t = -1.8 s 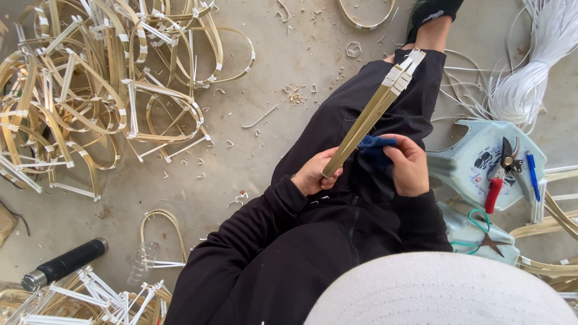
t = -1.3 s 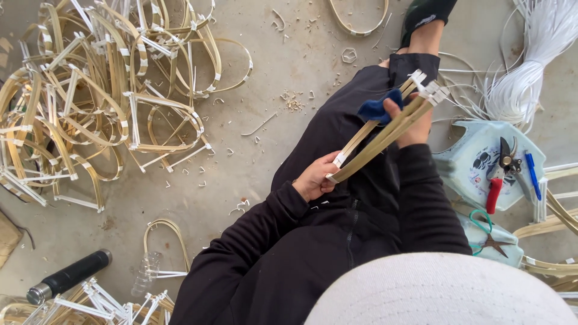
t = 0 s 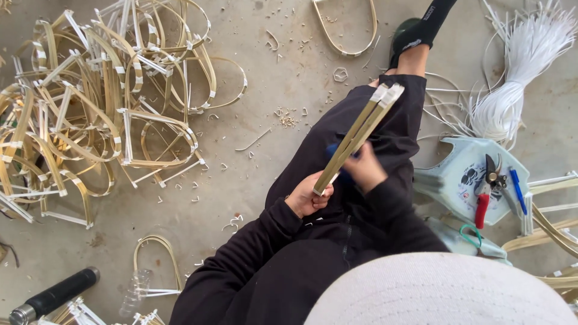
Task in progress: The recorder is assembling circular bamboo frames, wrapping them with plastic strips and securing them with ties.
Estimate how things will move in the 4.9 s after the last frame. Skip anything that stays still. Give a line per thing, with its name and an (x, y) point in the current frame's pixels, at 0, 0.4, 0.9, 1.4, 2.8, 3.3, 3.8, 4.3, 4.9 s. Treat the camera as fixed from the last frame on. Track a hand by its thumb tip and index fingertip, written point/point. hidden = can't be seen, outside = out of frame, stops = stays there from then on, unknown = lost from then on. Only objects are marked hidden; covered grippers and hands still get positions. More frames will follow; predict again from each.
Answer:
U-shaped bamboo frame with white crossbar: (359, 135) (348, 133) (359, 138) (348, 133) (347, 194) (335, 186) (375, 198) (400, 177) (414, 166)
dark blue cloth: (339, 155) (353, 142) (342, 170) (345, 166) (362, 169) (465, 194) (491, 181) stops
left hand: (328, 185)/(338, 172) (327, 186)/(337, 177) (331, 181)/(338, 172) (336, 178)/(337, 177) (337, 175)/(346, 162) (346, 174)/(357, 164) (332, 168)/(340, 154) (349, 167)/(344, 148) (362, 164)/(354, 155)
right hand: (346, 148)/(357, 134) (348, 139)/(377, 111) (340, 164)/(350, 143) (341, 165)/(344, 156) (383, 156)/(381, 153) (477, 181)/(491, 182) (467, 197)/(429, 191) (439, 230)/(433, 206) (443, 223)/(443, 198)

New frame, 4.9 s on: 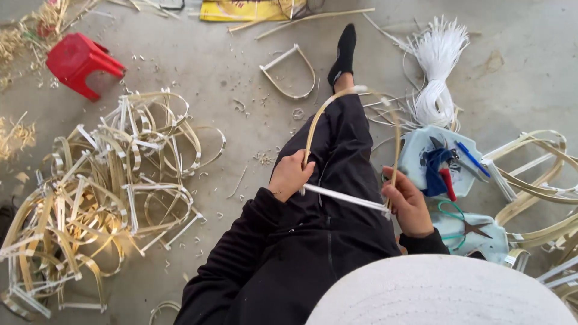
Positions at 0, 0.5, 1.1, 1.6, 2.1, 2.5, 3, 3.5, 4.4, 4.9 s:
U-shaped bamboo frame with white crossbar: (352, 152) (346, 124) (345, 120) (347, 123) (346, 137) (309, 144) (276, 178) (278, 205) (288, 241) (285, 249)
red-handled pruning shears: (444, 167) (444, 167) (444, 167) (444, 167) (444, 167) (444, 167) (433, 153) (431, 157) (380, 197) (346, 203)
left hand: (313, 163)/(307, 159) (304, 160)/(308, 152) (301, 161)/(306, 160) (307, 164)/(308, 165) (307, 161)/(296, 139) (349, 164)/(372, 153) (294, 148)/(299, 143) (307, 178)/(313, 174) (307, 180)/(314, 171) (307, 187)/(316, 179)
right hand: (389, 189)/(385, 171) (381, 171)/(382, 150) (389, 156)/(386, 139) (392, 159)/(384, 144) (381, 167)/(375, 154) (358, 180)/(351, 166) (419, 166)/(432, 160) (425, 158)/(442, 148) (377, 215)/(375, 202) (358, 236)/(344, 197)

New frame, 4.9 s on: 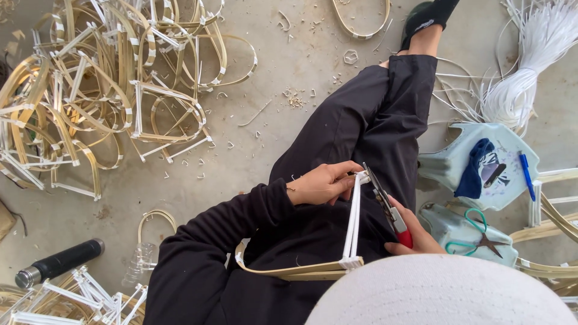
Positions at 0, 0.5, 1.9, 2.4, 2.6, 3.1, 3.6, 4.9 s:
U-shaped bamboo frame with white crossbar: (307, 239) (312, 241) (314, 241) (311, 232) (306, 232) (179, 58) hidden hidden
red-handled pruning shears: (388, 208) (386, 212) (387, 213) (375, 198) (386, 184) (503, 190) (510, 157) (493, 164)
left hand: (354, 180)/(365, 172) (358, 185)/(365, 180) (360, 187)/(367, 184) (350, 178)/(359, 175) (354, 178)/(365, 175) (176, 98)/(145, 87) (372, 119)/(373, 89) (377, 117)/(378, 96)
right hand: (387, 245)/(386, 197) (384, 251)/(384, 202) (386, 251)/(386, 204) (374, 225)/(375, 197) (381, 208)/(384, 195) (474, 206)/(485, 205) (495, 168)/(523, 164) outside

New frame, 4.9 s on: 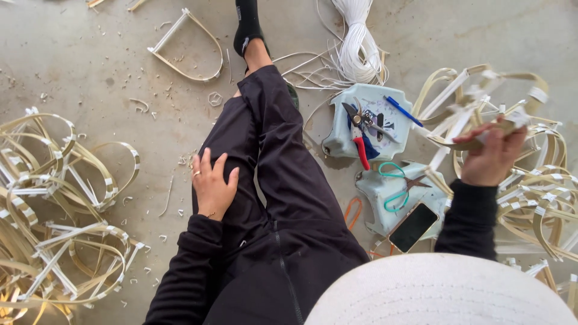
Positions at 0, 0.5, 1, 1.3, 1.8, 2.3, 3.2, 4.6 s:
U-shaped bamboo frame with white crossbar: (483, 108) (270, 153) (283, 179) (291, 190) (261, 172) (248, 172) (261, 173) (267, 174)
dark blue cloth: (363, 140) (363, 140) (363, 140) (363, 140) (363, 140) (363, 140) (275, 222) (256, 148)
red-handled pruning shears: (359, 131) (359, 131) (359, 131) (359, 131) (359, 131) (361, 133) (333, 171) (333, 171)
left hand: (236, 169)/(224, 153) (235, 188)/(232, 172) (248, 220)/(257, 203) (269, 233)/(277, 215) (263, 222)/(265, 216) (259, 224)/(266, 207) (260, 234)/(262, 226) (248, 230)/(257, 214)
right hand: (494, 125)/(499, 117) (278, 222)/(259, 214) (293, 196)/(286, 178) (272, 177)/(272, 172) (396, 153)/(395, 150) (371, 150)/(376, 146) (282, 216)/(279, 204) (254, 176)/(263, 171)

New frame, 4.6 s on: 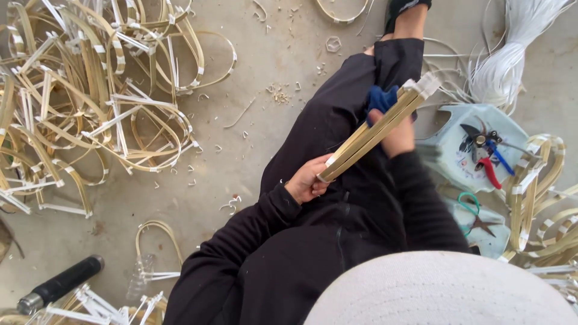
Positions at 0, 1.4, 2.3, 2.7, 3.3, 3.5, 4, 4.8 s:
U-shaped bamboo frame with white crossbar: (375, 131) (365, 142) (342, 137) (350, 136) (328, 180) (326, 180) (321, 174) (327, 182)
dark blue cloth: (383, 101) (358, 118) (346, 163) (344, 142) (344, 130) (346, 138) (341, 143) (418, 137)
left hand: (331, 169)/(343, 160) (337, 179)/(346, 167) (331, 174)/(335, 168) (333, 177)/(341, 159) (341, 160)/(342, 164) (338, 162)/(340, 165) (335, 160)/(338, 166) (343, 165)/(345, 162)
right hand: (364, 126)/(370, 127) (364, 119)/(363, 117) (345, 138)/(343, 132) (345, 138)/(340, 134) (344, 136)/(342, 134) (345, 134)/(340, 129) (337, 143)/(334, 138) (428, 129)/(427, 123)

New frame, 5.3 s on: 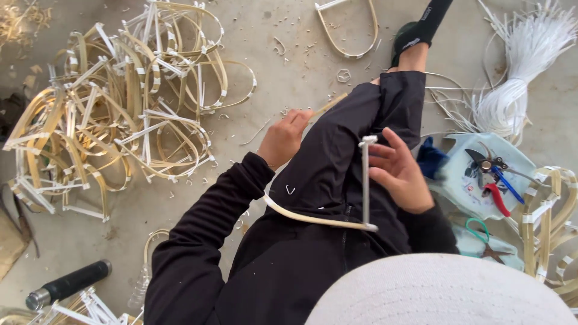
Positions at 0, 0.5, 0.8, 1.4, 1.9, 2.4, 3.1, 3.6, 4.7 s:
U-shaped bamboo frame with white crossbar: (318, 172) (310, 180) (311, 180) (314, 181) (314, 183) (318, 179) (318, 174) (314, 170) (316, 177)
left hand: (302, 127)/(310, 110) (330, 143)/(336, 128) (341, 152)/(351, 138) (365, 164)/(352, 139) (364, 162)/(365, 139) (350, 149)/(370, 139) (357, 146)/(365, 119) (383, 189)/(379, 168) (381, 191)/(385, 200)
right hand: (379, 167)/(383, 133) (354, 175)/(368, 148) (362, 174)/(379, 149) (359, 184)/(383, 166) (361, 183)/(379, 165) (376, 177)/(394, 163) (384, 174)/(387, 162) (390, 172)/(388, 165) (391, 185)/(378, 177)

